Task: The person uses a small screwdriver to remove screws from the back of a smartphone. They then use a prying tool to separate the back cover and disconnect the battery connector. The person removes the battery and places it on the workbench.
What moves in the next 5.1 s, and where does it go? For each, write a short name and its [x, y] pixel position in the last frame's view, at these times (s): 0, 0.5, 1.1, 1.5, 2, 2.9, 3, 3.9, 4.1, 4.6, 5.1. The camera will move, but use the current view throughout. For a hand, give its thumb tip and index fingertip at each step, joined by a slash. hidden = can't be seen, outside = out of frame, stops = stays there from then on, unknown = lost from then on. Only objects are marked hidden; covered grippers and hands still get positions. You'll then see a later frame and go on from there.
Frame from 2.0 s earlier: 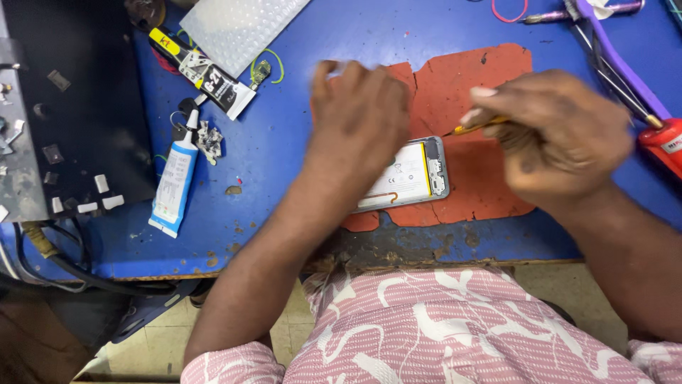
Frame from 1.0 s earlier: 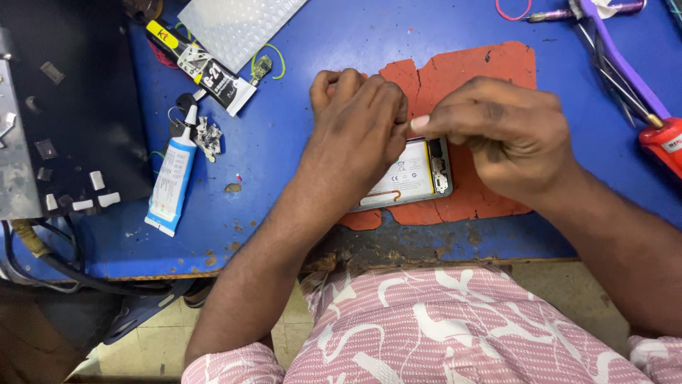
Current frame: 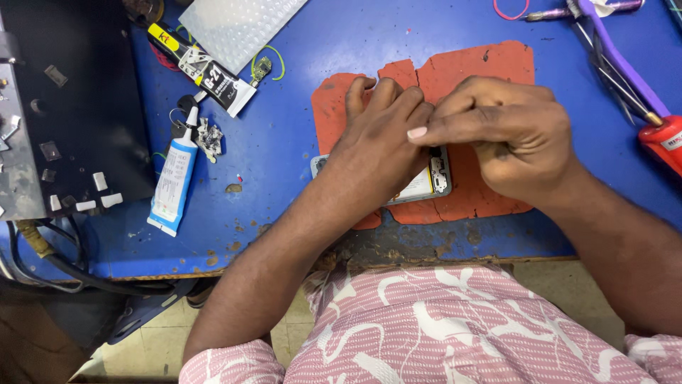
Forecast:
light blue smartphone with exposed battery: [413, 183] [416, 185] [417, 185] [418, 185] [416, 186] [383, 178] [383, 178] [365, 131] [343, 136] [291, 173] [185, 196]
small gold screwdriver: hidden hidden hidden hidden [518, 89] [520, 90] hidden hidden hidden [552, 95] [552, 95]
SIM ejector pin on orange string: hidden hidden hidden hidden hidden hidden hidden hidden hidden [3, 255] [3, 316]
left hand: [425, 147]/[427, 117] [432, 146]/[434, 126] [434, 148]/[432, 117] [433, 151]/[431, 123] [428, 136]/[424, 123] [366, 93]/[364, 88] [367, 94]/[355, 85] [56, 285]/[41, 289] outside [38, 256]/[25, 248] [23, 322]/[9, 313]
right hand: [486, 141]/[425, 130] [475, 125]/[428, 117] [483, 135]/[431, 122] [480, 126]/[426, 117] [535, 74]/[546, 60] [526, 86]/[529, 65] [518, 84]/[515, 84] [421, 157]/[389, 123] [385, 147]/[365, 131] [312, 159]/[282, 161] [212, 198]/[188, 188]

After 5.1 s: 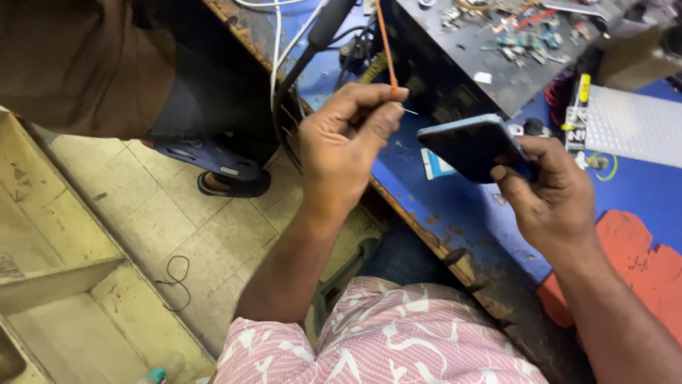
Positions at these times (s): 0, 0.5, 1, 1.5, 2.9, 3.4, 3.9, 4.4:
light blue smartphone with exposed battery: [476, 148] [471, 153] [468, 152] [516, 199] [630, 320] [624, 322] [620, 321] [617, 318]
SIM ejector pin on orange string: [395, 90] [409, 103] [410, 105] [481, 91] hidden hidden hidden hidden
left hand: [398, 108]/[400, 93] [406, 123]/[406, 109] [406, 122]/[402, 112] [465, 138]/[475, 99] [621, 281]/[610, 273] [624, 277]/[607, 274] [613, 276]/[598, 275] [612, 274]/[598, 274]
right hand: [499, 172]/[507, 153] [487, 171]/[494, 152] [483, 173]/[490, 151] [538, 225]/[541, 199] [624, 345]/[633, 326] [622, 349]/[616, 325] [618, 347]/[618, 323] [617, 348]/[612, 322]

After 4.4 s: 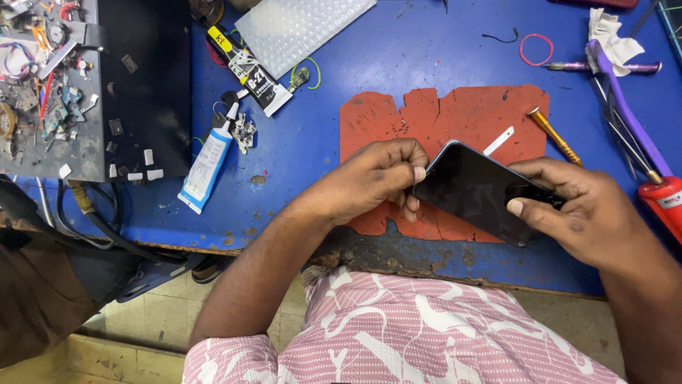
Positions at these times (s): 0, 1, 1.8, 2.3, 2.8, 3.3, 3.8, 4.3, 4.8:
light blue smartphone with exposed battery: [482, 192] [485, 179] [487, 173] [483, 181] [482, 177] [479, 184] [476, 187] [429, 219] [419, 222]
left hand: [422, 171]/[417, 178] [487, 190]/[507, 177] [502, 183]/[493, 179] [504, 201]/[483, 204] [490, 198]/[481, 200] [475, 207]/[471, 216] [476, 208]/[472, 217] [483, 201]/[480, 208] [477, 196]/[476, 205]
right hand: [518, 211]/[504, 183] [494, 177]/[520, 142] [487, 173]/[557, 185] [504, 176]/[553, 139] [501, 174]/[546, 142] [483, 199]/[511, 149] [492, 196]/[509, 155] [485, 171]/[510, 134] [475, 168]/[481, 123]

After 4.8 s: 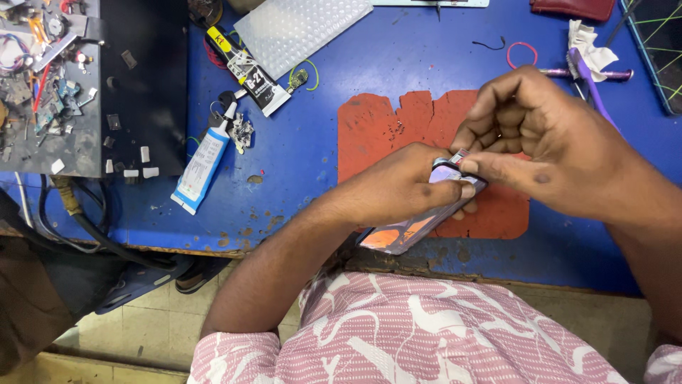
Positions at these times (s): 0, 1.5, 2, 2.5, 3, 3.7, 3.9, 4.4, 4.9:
light blue smartphone with exposed battery: [418, 218] [336, 226] [333, 223] [317, 211] [342, 175] [414, 167] [407, 148] [414, 151] [415, 154]
small silver SIM tray: [458, 157] [366, 112] [366, 106] stops
left hand: [474, 190]/[472, 200] [348, 193]/[369, 181] [336, 190]/[362, 173] [269, 163]/[323, 143] [245, 135]/[320, 109] [402, 151]/[374, 94] [404, 128]/[361, 82] [414, 132]/[369, 89] [416, 137]/[372, 97]
right hand: [472, 163]/[477, 120] [367, 107]/[356, 88] [448, 110]/[453, 103] [388, 125]/[374, 104] [410, 221]/[398, 186] [436, 214]/[449, 191] [467, 203]/[485, 152] [464, 205]/[494, 155] [460, 212]/[484, 167]

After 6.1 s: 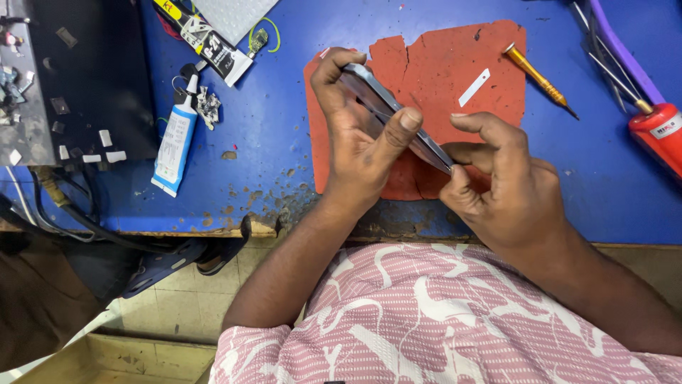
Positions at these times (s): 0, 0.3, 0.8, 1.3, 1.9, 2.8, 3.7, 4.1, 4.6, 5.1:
light blue smartphone with exposed battery: [396, 117] [395, 113] [402, 110] [412, 117] [439, 130] [467, 130] [471, 140] [464, 140] [380, 151] [368, 173]
left hand: [413, 116]/[354, 66] [406, 113]/[363, 67] [438, 144]/[383, 75] [464, 153]/[409, 91] [469, 143]/[453, 98] [452, 144]/[498, 113] [463, 145]/[507, 117] [469, 141]/[523, 113] [378, 189]/[363, 22] [301, 144]/[387, 57]
right hand: [441, 168]/[471, 123] [427, 151]/[463, 91] [422, 124]/[456, 63] [424, 121]/[450, 91] [464, 144]/[490, 112] [518, 147]/[530, 126] [513, 164]/[530, 131] [510, 153]/[545, 147] [614, 90]/[594, 93] [591, 101]/[585, 104]

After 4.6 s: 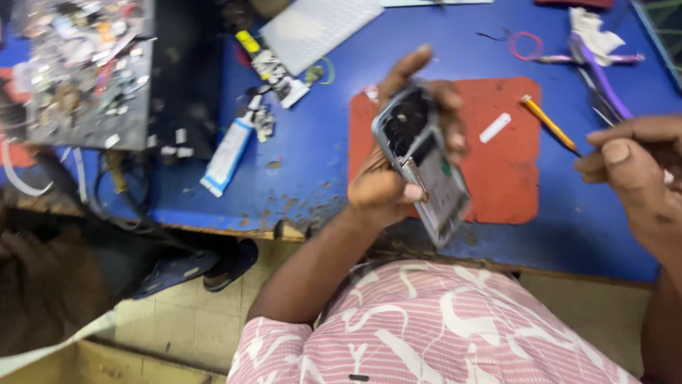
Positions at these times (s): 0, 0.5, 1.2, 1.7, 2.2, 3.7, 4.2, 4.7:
light blue smartphone with exposed battery: [423, 165] [411, 183] [421, 187] [425, 189] [429, 196] [438, 213] stops
small gold screwdriver: [551, 126] [551, 126] [551, 126] [548, 110] [539, 105] hidden [433, 128] [437, 129]
left hand: [418, 197]/[418, 68] [361, 154]/[431, 96] [363, 132]/[437, 108] [373, 134]/[442, 119] [382, 143]/[447, 128] [387, 152]/[450, 150] stops
right hand: [613, 137]/[596, 140] [594, 149]/[589, 152] [572, 132]/[575, 116] [570, 129]/[575, 121] [558, 126]/[558, 102] [470, 141]/[447, 136] [462, 132]/[446, 121] [466, 129]/[446, 113]

